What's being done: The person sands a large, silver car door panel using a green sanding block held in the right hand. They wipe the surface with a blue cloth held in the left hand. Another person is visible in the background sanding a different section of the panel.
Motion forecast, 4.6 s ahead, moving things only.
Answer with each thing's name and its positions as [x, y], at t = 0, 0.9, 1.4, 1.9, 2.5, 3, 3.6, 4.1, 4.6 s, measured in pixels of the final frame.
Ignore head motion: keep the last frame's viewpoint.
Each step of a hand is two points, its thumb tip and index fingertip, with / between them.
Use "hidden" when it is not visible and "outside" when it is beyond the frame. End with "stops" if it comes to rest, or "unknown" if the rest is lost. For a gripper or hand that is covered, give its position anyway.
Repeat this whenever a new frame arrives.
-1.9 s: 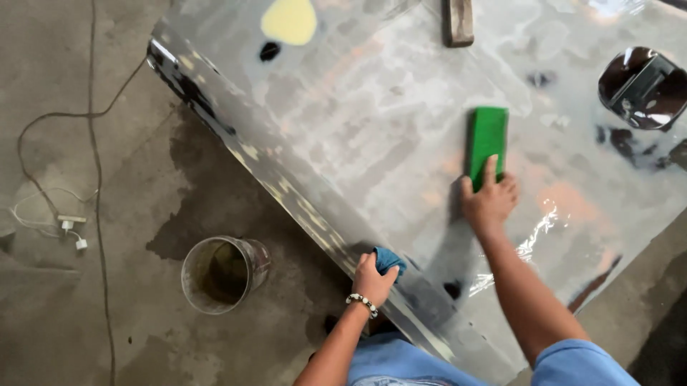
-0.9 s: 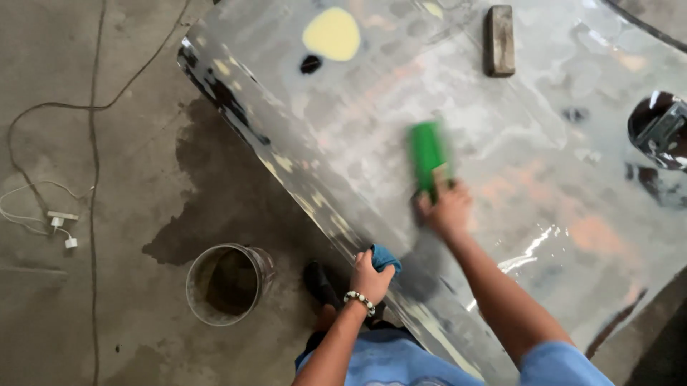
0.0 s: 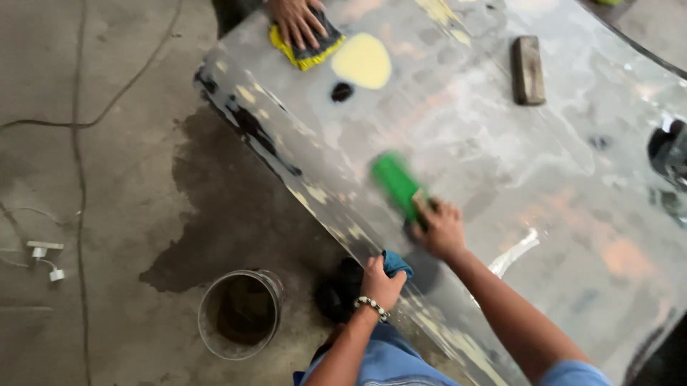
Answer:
green sanding block: [405, 193] [415, 205] [444, 184] [495, 170] [445, 191] [429, 196] [428, 196] [440, 194] [419, 220]
blue cloth: [396, 265] [393, 249] [393, 248] [392, 245] [394, 251] [395, 247] [399, 247] [403, 227] hidden
left hand: [404, 272]/[393, 262] [400, 254]/[387, 248] [399, 253]/[387, 247] [399, 250]/[386, 244] [401, 255]/[385, 248] [403, 254]/[386, 243] [408, 253]/[394, 245] [410, 234]/[385, 213] [414, 217]/[413, 204]
right hand: [422, 215]/[432, 185] [429, 240]/[425, 205] [440, 222]/[445, 191] [482, 202]/[505, 174] [442, 217]/[451, 185] [414, 224]/[443, 187] [421, 219]/[446, 186] [433, 210]/[452, 185] [414, 245]/[426, 207]

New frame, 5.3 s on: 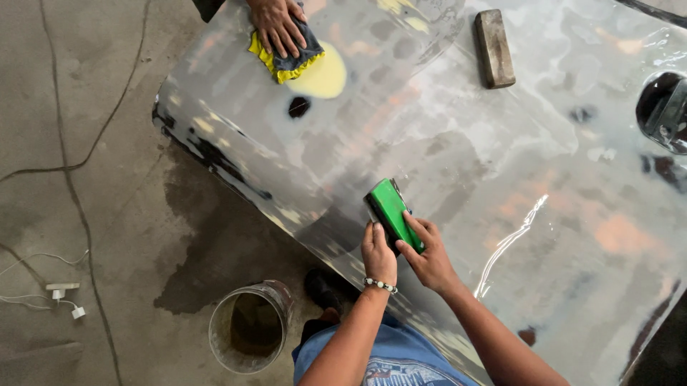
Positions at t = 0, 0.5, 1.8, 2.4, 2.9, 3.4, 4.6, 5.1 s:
green sanding block: [399, 223] [400, 221] [450, 195] [401, 206] [394, 187] [382, 182] [419, 204] [393, 191]
blue cloth: hidden hidden [398, 220] [373, 256] [373, 263] [361, 262] [377, 264] [367, 258]
dark sandpaper sheet: [382, 214] [377, 216] [434, 202] [391, 210] [385, 195] [371, 189] [414, 212] [389, 200]
left hand: [376, 224]/[385, 214] [375, 226]/[387, 218] [414, 254]/[405, 217] [376, 263]/[363, 253] [375, 270]/[363, 262] [362, 267]/[350, 262] [377, 267]/[366, 258] [368, 262]/[356, 257]
right hand: [399, 245]/[407, 213] [397, 244]/[408, 212] [441, 209]/[453, 185] [410, 212]/[423, 189] [383, 210]/[375, 186] [379, 185]/[390, 160] [404, 224]/[399, 201] [395, 191]/[407, 170]

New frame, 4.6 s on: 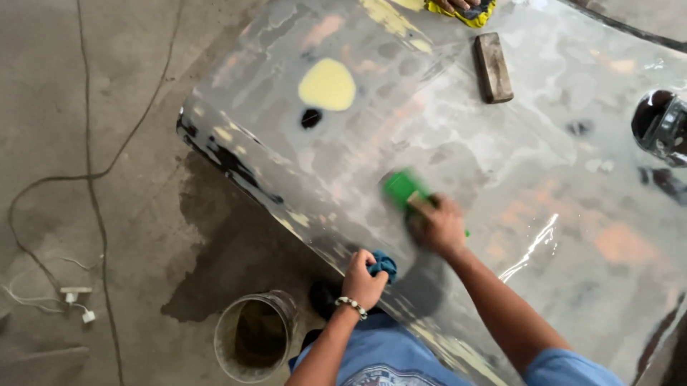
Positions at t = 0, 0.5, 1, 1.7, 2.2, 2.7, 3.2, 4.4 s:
green sanding block: [423, 208] [397, 196] [393, 188] [412, 228] [460, 234] [460, 291] [496, 322] [621, 305]
blue cloth: [382, 267] [373, 262] [372, 265] [383, 272] [389, 282] [407, 322] [449, 346] [513, 350]
dark sandpaper sheet: [416, 212] [394, 202] [388, 191] [409, 228] [440, 220] hidden hidden hidden
left hand: [382, 271]/[371, 261] [373, 266]/[361, 260] [373, 270]/[360, 264] [381, 275]/[370, 269] [386, 284]/[376, 277] [405, 325]/[395, 315] [449, 348]/[437, 337] [523, 371]/[506, 340]
right hand: [408, 228]/[403, 206] [399, 196]/[410, 176] [380, 209]/[374, 187] [410, 241]/[406, 217] [439, 246]/[449, 223] [452, 309]/[458, 282] [480, 347]/[484, 318] [590, 323]/[603, 300]

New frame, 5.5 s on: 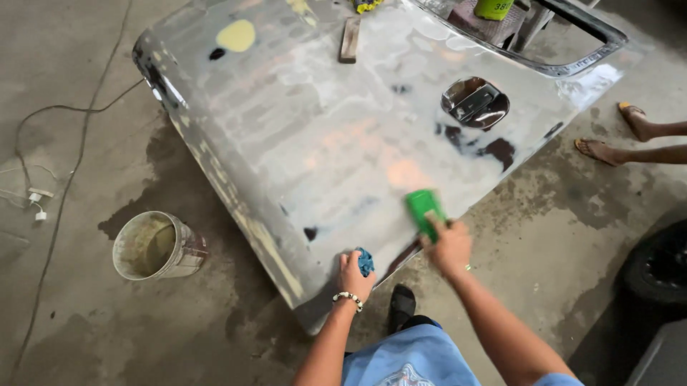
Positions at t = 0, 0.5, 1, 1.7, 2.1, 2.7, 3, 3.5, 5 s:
green sanding block: [432, 223] [439, 195] [412, 218] [458, 167] [456, 164] [474, 170] [471, 172] [470, 157] [450, 128]
blue cloth: [364, 263] [363, 254] [369, 254] [399, 204] [407, 147] [403, 144] stops
dark sandpaper sheet: hidden hidden hidden hidden [439, 164] [463, 161] [460, 167] [458, 154] hidden
left hand: [372, 271]/[360, 252] [373, 259]/[359, 246] [378, 257]/[366, 245] [406, 207]/[398, 194] [419, 158]/[419, 142] [437, 154]/[436, 137] [438, 149]/[434, 131] [434, 151]/[434, 137] [429, 149]/[425, 135]
right hand: [419, 240]/[421, 217] [429, 212]/[436, 190] [411, 240]/[407, 215] [446, 185]/[455, 161] [446, 185]/[453, 154] [467, 164]/[474, 143] [464, 166]/[471, 144] [460, 157]/[469, 131] [438, 135]/[440, 115]

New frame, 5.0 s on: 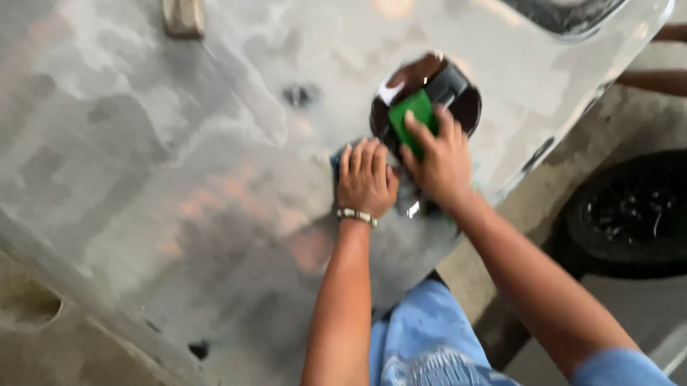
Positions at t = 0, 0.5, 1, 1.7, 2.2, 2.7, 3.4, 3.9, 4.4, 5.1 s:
green sanding block: [425, 148] [429, 156] [428, 167] [441, 239] [446, 240] [433, 247] [433, 247] [440, 250] [444, 235] [438, 218]
blue cloth: [341, 163] [340, 166] [343, 162] [345, 159] [348, 159] [337, 189] [333, 188] [360, 202] [351, 227] [350, 225]
left hand: [389, 169]/[383, 146] [390, 174]/[382, 150] [389, 171]/[384, 148] [390, 167]/[401, 143] [389, 172]/[403, 150] [399, 201]/[379, 170] [394, 199]/[377, 174] [375, 208]/[361, 187] [366, 232]/[353, 211] [365, 233]/[352, 212]
right hand: [405, 151]/[409, 117] [404, 158]/[406, 126] [405, 158]/[411, 123] [410, 243]/[420, 210] [414, 240]/[423, 208] [415, 205]/[431, 172] [412, 187]/[421, 159] [415, 239]/[423, 203] [413, 215]/[430, 182] [406, 205]/[424, 168]

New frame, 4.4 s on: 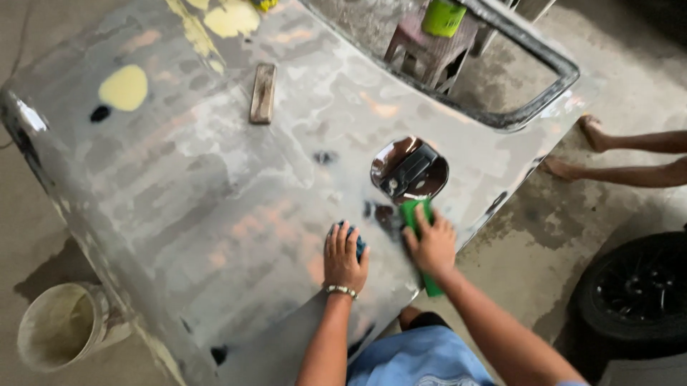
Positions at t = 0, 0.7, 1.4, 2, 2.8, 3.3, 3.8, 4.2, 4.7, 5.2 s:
green sanding block: [424, 244] [417, 230] [409, 245] [404, 269] [406, 269] [415, 247] [410, 268] [426, 237] [444, 219] [452, 187]
blue cloth: [355, 242] [354, 241] [356, 244] [355, 243] [357, 245] [358, 245] [359, 244] [366, 239] [441, 208] [463, 162]
left hand: [367, 248]/[356, 229] [366, 248]/[356, 230] [366, 251]/[356, 232] [365, 250]/[354, 232] [366, 251]/[356, 232] [367, 251]/[357, 233] [368, 250]/[358, 232] [368, 243]/[366, 231] [451, 204]/[448, 203] [474, 149]/[466, 164]
right hand: [402, 235]/[411, 209] [395, 226]/[405, 199] [387, 240]/[397, 212] [387, 267]/[392, 237] [386, 267]/[389, 236] [394, 240]/[404, 212] [393, 262]/[398, 233] [408, 229]/[417, 201] [428, 216]/[433, 189] [436, 165]/[440, 142]

